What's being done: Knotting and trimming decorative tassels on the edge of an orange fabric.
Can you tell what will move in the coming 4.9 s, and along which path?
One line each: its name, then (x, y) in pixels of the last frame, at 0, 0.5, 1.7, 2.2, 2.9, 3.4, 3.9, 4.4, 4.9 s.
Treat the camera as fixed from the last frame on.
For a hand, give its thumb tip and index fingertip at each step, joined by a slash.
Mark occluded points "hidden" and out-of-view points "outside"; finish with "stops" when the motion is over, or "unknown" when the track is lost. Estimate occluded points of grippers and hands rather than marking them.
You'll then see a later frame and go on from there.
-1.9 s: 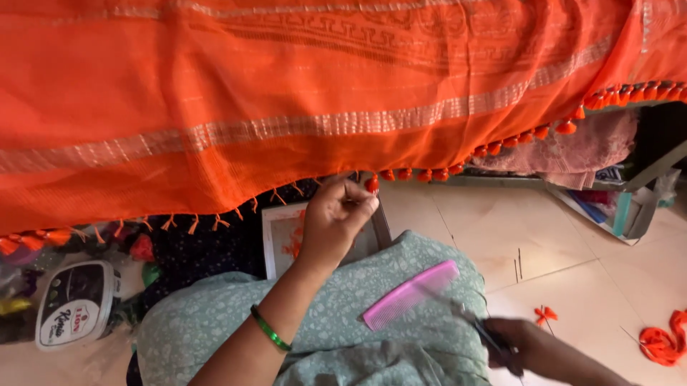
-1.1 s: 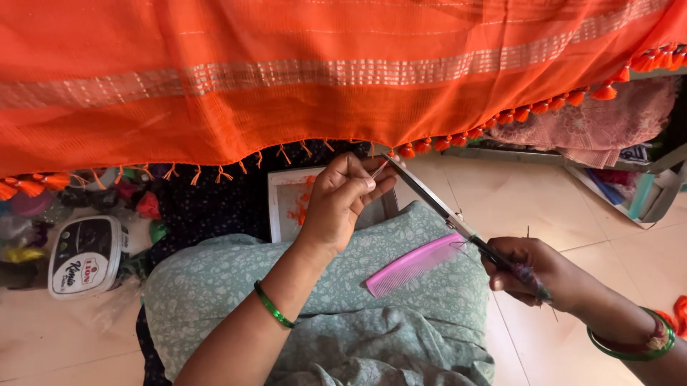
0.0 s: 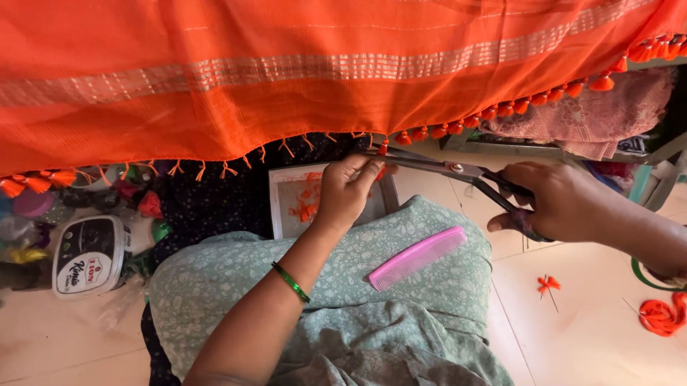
black-handled scissors: (468, 174) (459, 170) (413, 306) stops
orange thread tassel with needle: hidden hidden (374, 183) (419, 201) (397, 215) (394, 205) (399, 164) stops
left hand: (381, 161)/(390, 160) (379, 162)/(390, 163) (352, 175)/(362, 172) (394, 139)/(405, 139) (367, 149)/(373, 149) (368, 158)/(371, 161) (379, 167)/(380, 162) stops
right hand: (487, 231)/(505, 189) (483, 219)/(507, 193) (396, 177)/(383, 173) (432, 188)/(432, 182) (411, 205)/(418, 192) (402, 188)/(402, 180) (414, 161)/(399, 147) (414, 154)/(399, 144) (410, 149)/(398, 140)

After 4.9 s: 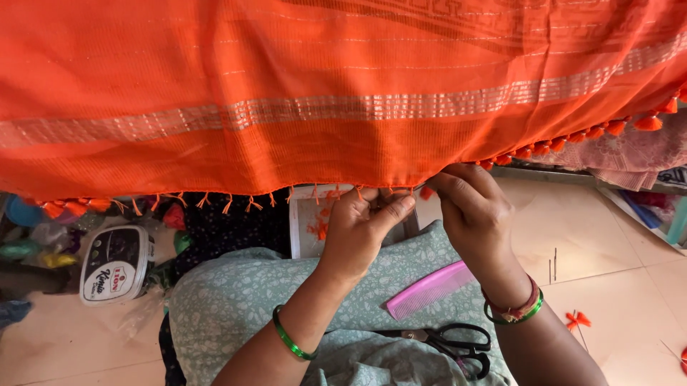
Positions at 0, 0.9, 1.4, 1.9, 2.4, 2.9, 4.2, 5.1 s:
orange thread tassel with needle: (426, 193) hidden hidden hidden (432, 186) (414, 217) (416, 213) (429, 198)
left hand: (408, 201)/(412, 200) (410, 202)/(417, 193) (411, 202)/(415, 193) (413, 201)/(419, 193) (415, 199)/(415, 193) (423, 188)/(438, 188) (425, 189)/(432, 202) (409, 210)/(419, 212)
right hand: (444, 185)/(432, 177) (444, 186)/(432, 174) (443, 186)/(431, 174) (445, 187)/(434, 177) (443, 194)/(437, 189) (458, 191)/(458, 182) (522, 158)/(534, 155) (509, 181)/(508, 174)

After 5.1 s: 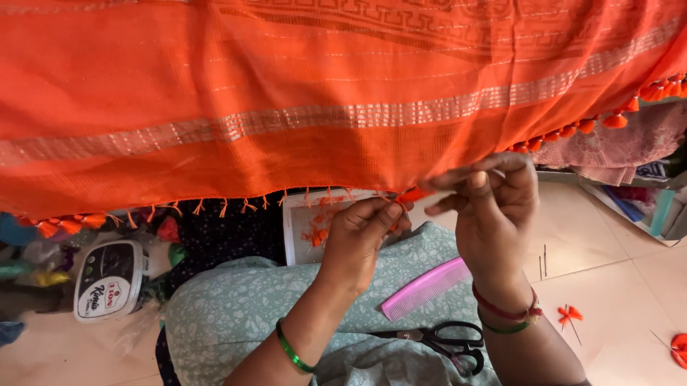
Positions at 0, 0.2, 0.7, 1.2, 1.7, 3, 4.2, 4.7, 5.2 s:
orange thread tassel with needle: (411, 195) (407, 211) (392, 210) (388, 208) (394, 209) (394, 204) (388, 194) (398, 193) (397, 211)
left hand: (394, 208)/(404, 209) (399, 206)/(408, 207) (384, 206)/(398, 206) (383, 203)/(393, 206) (397, 187)/(406, 194) (391, 199)/(402, 207) (391, 198)/(400, 199) (392, 188)/(395, 186) (395, 195)/(404, 194)
right hand: (482, 175)/(481, 168) (468, 218)/(463, 206) (414, 213)/(417, 196) (395, 190)/(388, 200) (410, 207)/(394, 212) (395, 244)/(390, 246) (400, 201)/(394, 186) (400, 200)/(391, 201) (392, 271)/(387, 263)

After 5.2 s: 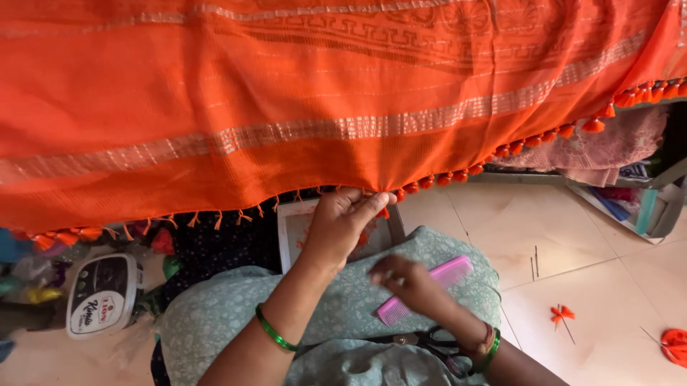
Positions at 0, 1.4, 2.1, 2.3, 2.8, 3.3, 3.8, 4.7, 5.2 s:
pink comb: (425, 289) (444, 224) (437, 209) (435, 221) (454, 217) (457, 211) (364, 329) stops
orange thread tassel with needle: (383, 211) (368, 211) (365, 205) (367, 208) (375, 203) (377, 200) (373, 195) (380, 196) (382, 192)
left hand: (381, 195)/(390, 194) (365, 190)/(375, 197) (371, 191)/(376, 198) (370, 192)/(376, 198) (373, 190)/(380, 197) (373, 191)/(381, 199) (376, 202)/(381, 200) (380, 195)/(387, 195) (378, 194)/(373, 189)
right hand: (382, 271)/(377, 263) (421, 230)/(394, 221) (414, 223)/(387, 207) (417, 240)/(391, 219) (444, 220)/(458, 213) (454, 219)/(469, 213) (392, 236)/(390, 224) (390, 199)/(380, 188) (387, 200)/(377, 201)

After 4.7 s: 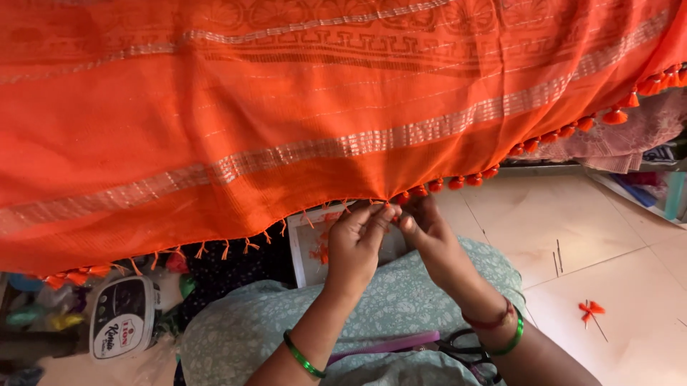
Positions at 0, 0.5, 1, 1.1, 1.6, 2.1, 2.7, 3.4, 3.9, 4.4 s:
orange thread tassel with needle: (393, 213) (395, 209) (392, 215) (396, 216) (390, 214) (398, 211) (396, 222) (389, 219) (388, 222) (393, 228)
left hand: (392, 212)/(400, 211) (390, 214)/(385, 208) (393, 223)/(392, 218) (397, 226)/(392, 219) (392, 219)/(397, 217) (393, 211)/(393, 199) (395, 212)/(402, 209) (389, 208)/(394, 207) (390, 212)/(395, 207) (382, 213)/(391, 215)
right hand: (403, 215)/(392, 203) (400, 215)/(390, 217) (405, 207)/(392, 203) (406, 206)/(393, 209) (403, 216)/(392, 211) (404, 212)/(389, 211) (503, 182)/(495, 185) unknown

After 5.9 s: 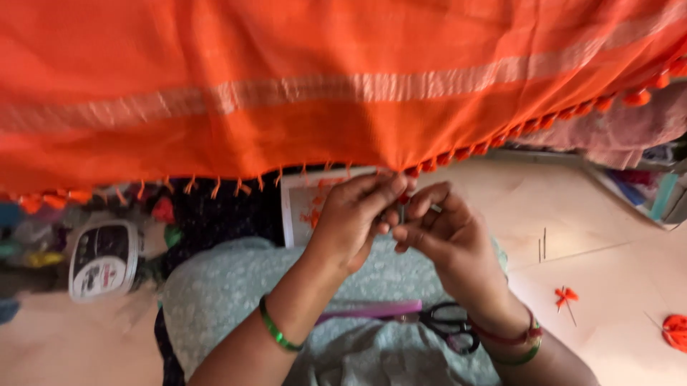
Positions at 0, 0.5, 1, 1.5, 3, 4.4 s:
orange thread tassel with needle: (404, 197) (402, 197) (391, 201) (378, 189) hidden (372, 177)
left hand: (398, 181)/(408, 187) (397, 183)/(408, 186) (393, 187)/(397, 193) (380, 179)/(388, 178) (375, 188)/(373, 179) (375, 185)/(376, 180)
right hand: (403, 232)/(420, 214) (399, 234)/(410, 211) (429, 197)/(430, 195) (381, 164)/(369, 156) (404, 185)/(374, 176) (391, 169)/(375, 159)

